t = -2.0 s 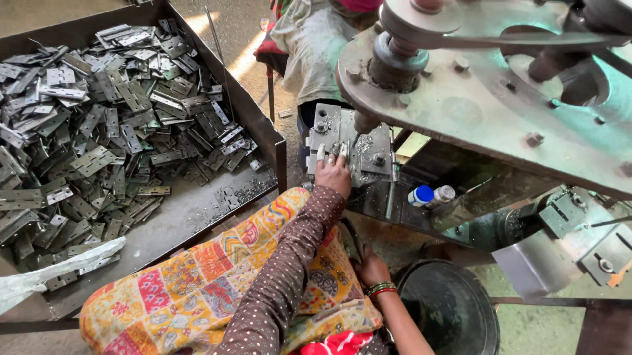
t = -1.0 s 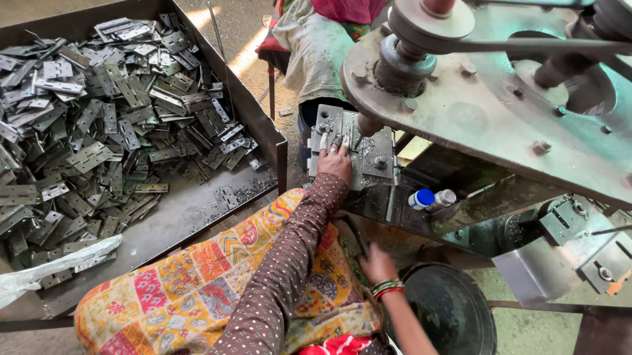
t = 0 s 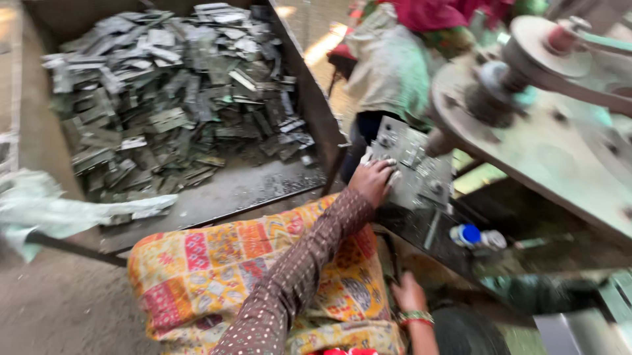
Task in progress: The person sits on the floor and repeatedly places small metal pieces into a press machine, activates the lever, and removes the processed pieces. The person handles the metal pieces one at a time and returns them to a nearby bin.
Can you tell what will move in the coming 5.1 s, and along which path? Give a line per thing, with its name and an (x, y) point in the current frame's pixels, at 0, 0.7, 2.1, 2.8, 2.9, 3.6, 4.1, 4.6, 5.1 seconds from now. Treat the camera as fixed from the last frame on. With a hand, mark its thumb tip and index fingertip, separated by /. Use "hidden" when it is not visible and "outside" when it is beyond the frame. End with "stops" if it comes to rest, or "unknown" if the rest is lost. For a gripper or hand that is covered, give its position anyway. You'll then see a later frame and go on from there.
metal press lever handle: (397, 266) (407, 263) (405, 251) (405, 252) (408, 245) (414, 266) (404, 246) (390, 260) (398, 253)
small steel hinge: hidden hidden (393, 177) (402, 189) (407, 197) (410, 185) (406, 168) (403, 162) (408, 149)
left hand: (393, 178)/(392, 169) (277, 128)/(266, 107) (401, 199)/(404, 171) (405, 218)/(409, 191) (405, 231)/(415, 205) (412, 227)/(411, 204) (401, 190)/(401, 183) (400, 184)/(400, 179) (404, 173)/(402, 170)
right hand: (388, 276)/(402, 274) (397, 276)/(412, 270) (397, 261)/(413, 265) (400, 258)/(414, 258) (412, 251)/(424, 242) (420, 254)/(427, 239) (396, 264)/(415, 262) (386, 270)/(396, 272) (391, 264)/(404, 264)

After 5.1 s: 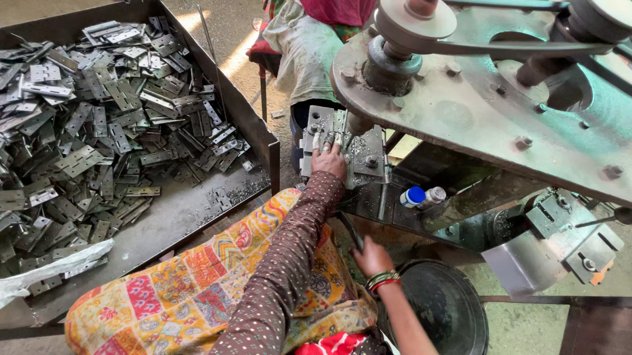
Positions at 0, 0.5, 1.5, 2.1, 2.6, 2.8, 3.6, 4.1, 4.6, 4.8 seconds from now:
small steel hinge: hidden hidden (353, 183) (333, 159) (341, 159) (339, 152) (339, 141) (340, 136) stops
left hand: (339, 160)/(338, 157) (339, 164)/(338, 163) (344, 188)/(346, 176) (326, 174)/(323, 151) (342, 181)/(340, 176) (341, 174)/(339, 173) (341, 164)/(339, 164) (341, 169)/(339, 167) (345, 162)/(342, 162) (338, 167)/(337, 167)
right hand: (351, 249)/(364, 245) (355, 249)/(369, 246) (357, 240)/(369, 234) (353, 240)/(367, 236) (353, 242)/(367, 237) (353, 242)/(367, 238) (352, 249)/(365, 245) (351, 252)/(362, 246) (354, 255)/(362, 254) (352, 257)/(361, 252)

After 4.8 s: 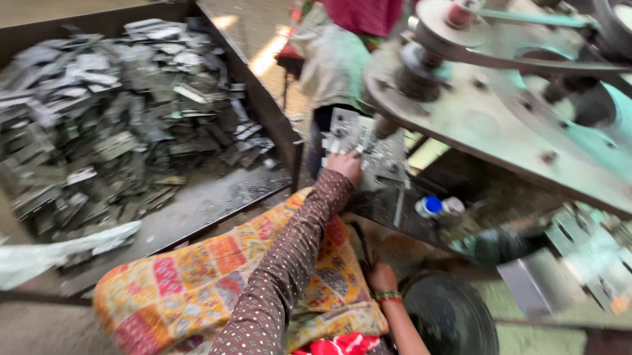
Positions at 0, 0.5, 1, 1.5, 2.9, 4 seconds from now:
metal press lever handle: (363, 247) (373, 238) (377, 243) (370, 236) (370, 235) (362, 241)
small steel hinge: hidden hidden (240, 145) (317, 152) (359, 154) (362, 130)
left hand: (356, 169)/(355, 169) (250, 154)/(239, 139) (242, 151)/(242, 142) (312, 170)/(317, 159) (358, 171)/(357, 171) (357, 161)/(356, 159)
right hand: (362, 260)/(371, 255) (366, 251)/(383, 248) (370, 255)/(386, 252) (365, 249)/(381, 249) (367, 252)/(381, 251) (361, 255)/(369, 250)

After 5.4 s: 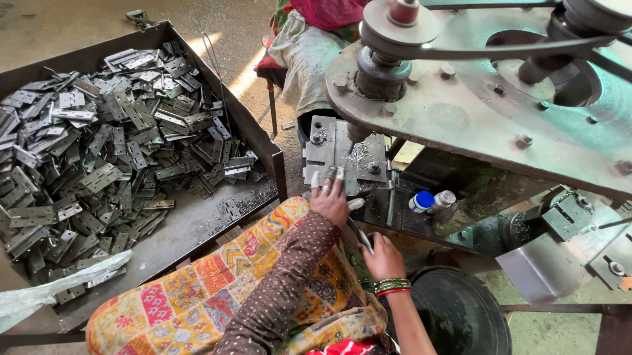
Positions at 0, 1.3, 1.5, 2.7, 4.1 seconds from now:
small steel hinge: (341, 174) (341, 155) (342, 152) (337, 141) (345, 139)
left hand: (348, 198)/(338, 180) (343, 179)/(341, 178) (343, 176)/(341, 174) (341, 170)/(339, 170) (241, 179)/(243, 170)
right hand: (361, 244)/(371, 238) (356, 263)/(367, 258) (362, 259)/(371, 254) (360, 257)/(375, 252) (358, 258)/(376, 259)

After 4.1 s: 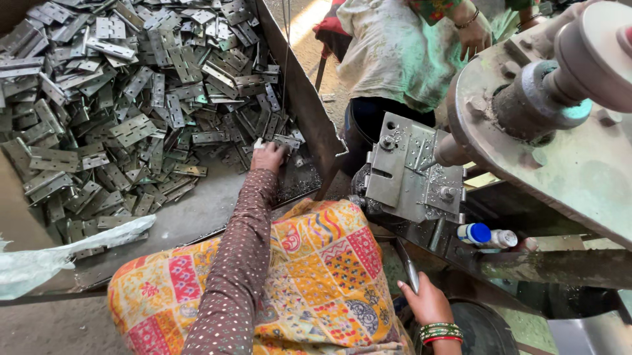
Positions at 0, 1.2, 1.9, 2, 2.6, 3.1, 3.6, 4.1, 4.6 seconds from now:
metal press lever handle: (410, 270) (414, 267) (402, 267) (397, 271) (397, 268) (406, 263) (403, 260) (398, 260) (398, 263)
small steel hinge: (283, 143) (399, 201) (416, 172) (413, 175) (417, 157) (420, 151) (418, 159) (416, 155) (423, 144)
left hand: (280, 158)/(284, 148) (399, 234)/(399, 209) (412, 195)/(409, 189) (411, 196)/(409, 191) (413, 185)/(411, 182) (413, 183)/(409, 181) (412, 191)/(406, 188) (407, 187)/(404, 183) (412, 177)/(407, 176)
right hand: (400, 283)/(417, 286) (404, 282)/(425, 282) (397, 282)/(408, 277) (393, 285)/(404, 282) (395, 280)/(405, 280) (403, 279)/(416, 276) (396, 280)/(411, 280) (395, 278)/(408, 276) (394, 278)/(404, 277)

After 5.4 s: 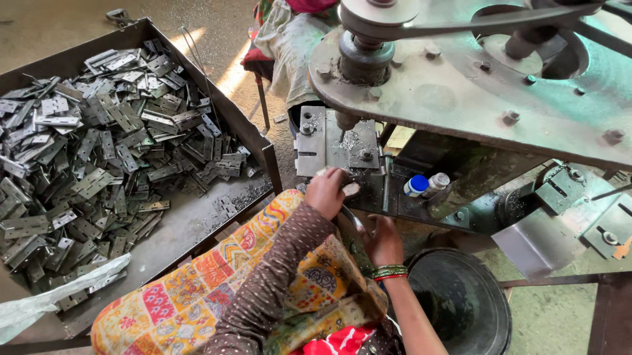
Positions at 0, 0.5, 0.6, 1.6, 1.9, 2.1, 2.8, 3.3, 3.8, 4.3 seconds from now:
metal press lever handle: (357, 224) (355, 221) (356, 225) (355, 237) (357, 236) (358, 228) (359, 232) (363, 237) stops
small steel hinge: (341, 178) (330, 157) (333, 159) (332, 149) (332, 149) (334, 142) (331, 137) stops
left hand: (339, 187)/(341, 174) (329, 166)/(329, 154) (324, 169)/(323, 154) (334, 170)/(334, 169) (335, 168)/(333, 169) (336, 165)/(335, 168) (333, 168)/(333, 170) (291, 167)/(284, 157) (236, 175)/(237, 163) (239, 176)/(236, 165)
right hand: (361, 227)/(372, 217) (359, 228)/(371, 218) (360, 228)/(370, 220) (352, 248)/(362, 239) (353, 251)/(366, 245) (358, 247)/(371, 240) (357, 250)/(371, 244) (360, 252)/(373, 243) (360, 248)/(377, 242) (360, 247)/(377, 244)

